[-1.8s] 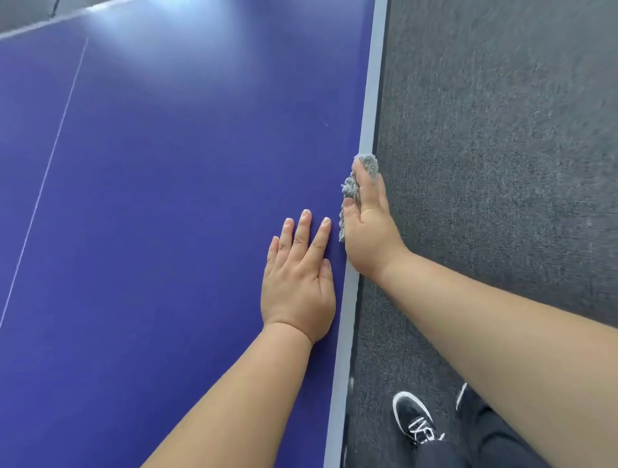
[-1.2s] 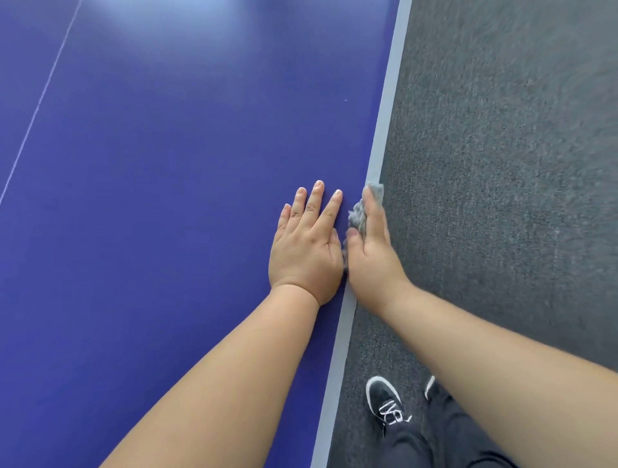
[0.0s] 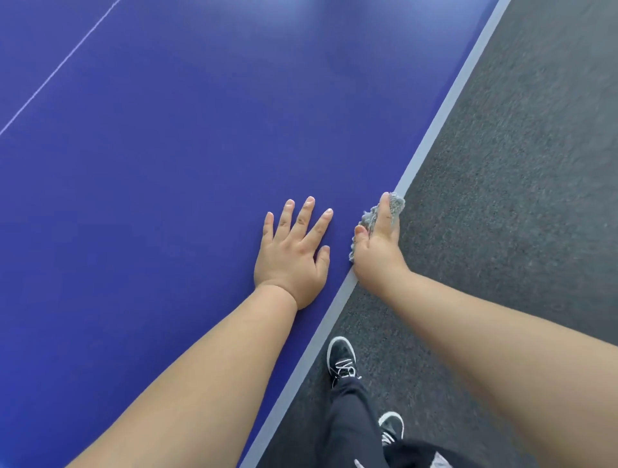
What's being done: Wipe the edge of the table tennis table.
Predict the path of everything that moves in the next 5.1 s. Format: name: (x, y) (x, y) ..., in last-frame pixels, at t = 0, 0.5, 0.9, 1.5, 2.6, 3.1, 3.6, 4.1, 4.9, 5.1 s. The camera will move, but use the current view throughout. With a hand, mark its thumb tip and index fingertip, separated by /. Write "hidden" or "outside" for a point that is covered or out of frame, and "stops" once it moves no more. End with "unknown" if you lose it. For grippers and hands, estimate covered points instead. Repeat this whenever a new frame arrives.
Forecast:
small grey rag: (375, 218) (350, 266) (331, 308) (331, 305) (278, 397) (240, 465) outside outside outside outside
left hand: (323, 244)/(324, 208) (321, 243)/(323, 208) (319, 242)/(323, 207) (305, 273)/(314, 239) (223, 424)/(236, 379) (222, 422)/(237, 378) outside/(219, 427) outside outside outside
right hand: (361, 224)/(385, 191) (332, 277)/(355, 240) (316, 317)/(341, 280) (317, 315)/(337, 279) (263, 406)/(288, 370) outside/(263, 436) outside outside outside outside

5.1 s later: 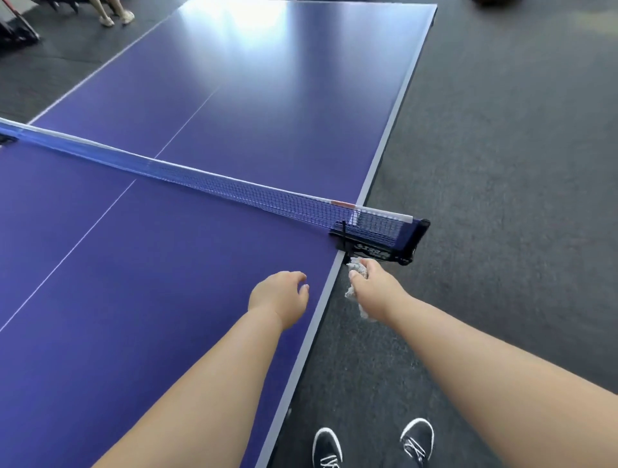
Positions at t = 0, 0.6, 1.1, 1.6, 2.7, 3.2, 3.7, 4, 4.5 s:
small grey rag: (356, 277) (331, 265) (334, 260) (330, 269) (317, 312) (304, 339) (296, 360) (282, 396) (268, 435)
left hand: (303, 282)/(303, 274) (301, 291)/(303, 269) (301, 291)/(302, 267) (298, 293)/(302, 268) (273, 352)/(277, 321) (272, 351)/(276, 321) (270, 350)/(274, 320) (244, 409)/(250, 374) (236, 425)/(244, 386)
right hand: (353, 269)/(356, 257) (332, 265)/(348, 259) (335, 251)/(336, 263) (332, 262)/(337, 272) (313, 307)/(328, 303) (300, 335)/(322, 323) (291, 360)/(314, 344) (278, 389)/(305, 371) (267, 422)/(293, 405)

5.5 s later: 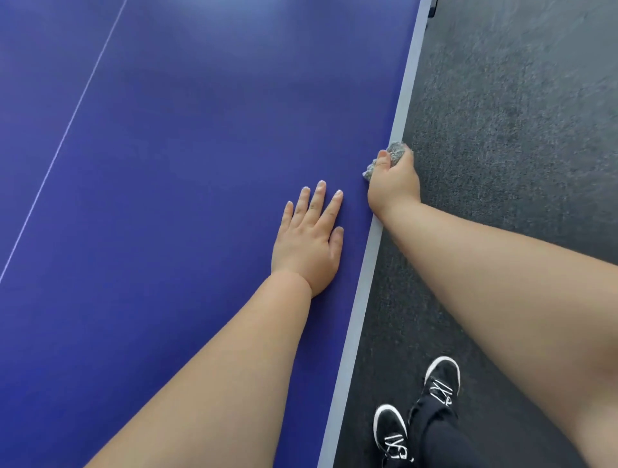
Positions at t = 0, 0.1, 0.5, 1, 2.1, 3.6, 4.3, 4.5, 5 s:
small grey rag: (384, 160) (385, 158) (356, 286) (344, 342) (334, 393) outside outside outside outside
left hand: (336, 225)/(334, 190) (321, 282)/(319, 242) (314, 298)/(313, 257) (313, 297)/(312, 258) outside/(257, 430) outside/(254, 433) outside outside outside
right hand: (385, 151)/(398, 146) (386, 151)/(399, 147) (351, 276)/(380, 254) (340, 328)/(366, 304) (327, 389)/(356, 363) outside outside outside outside

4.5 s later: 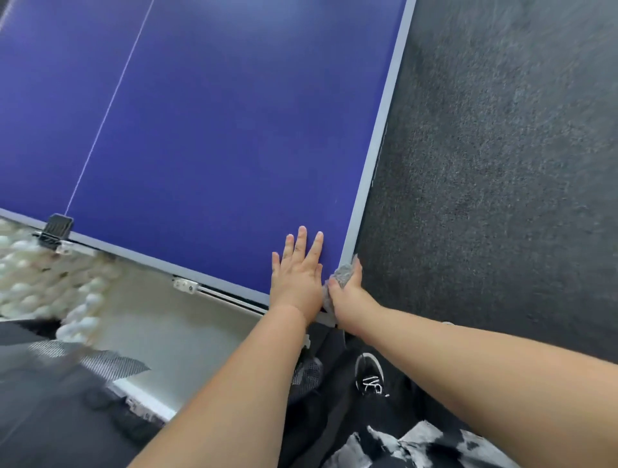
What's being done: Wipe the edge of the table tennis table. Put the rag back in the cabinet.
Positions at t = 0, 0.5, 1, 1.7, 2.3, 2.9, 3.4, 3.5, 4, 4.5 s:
small grey rag: (339, 284) (346, 305) (441, 224) hidden hidden hidden hidden outside outside outside
left hand: (314, 262)/(315, 229) (325, 280)/(321, 249) (366, 237)/(355, 190) unknown
right hand: (331, 276)/(356, 260) (350, 312)/(351, 309) (452, 252)/(460, 224) unknown

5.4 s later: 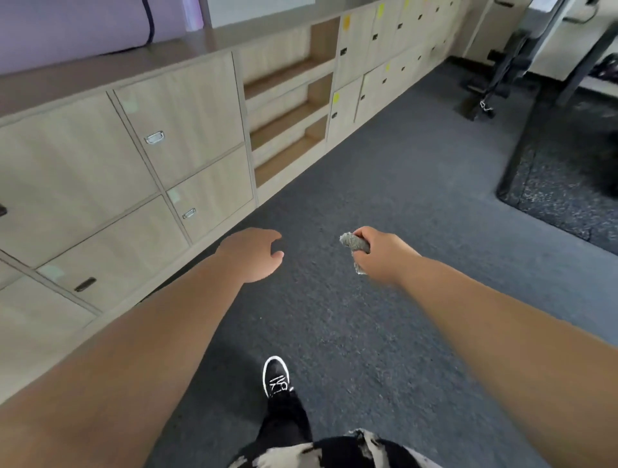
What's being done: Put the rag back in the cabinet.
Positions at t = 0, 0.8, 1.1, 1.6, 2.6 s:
small grey rag: (354, 245) (329, 106) (340, 83) (336, 57) (291, 7)
left hand: (283, 251)/(279, 232) (275, 110)/(274, 109) (298, 86)/(294, 86) (307, 61)/(304, 61) outside/(272, 0)
right hand: (358, 251)/(350, 242) (330, 109)/(331, 104) (341, 84)/(340, 81) (337, 57)/(334, 57) (291, 2)/outside

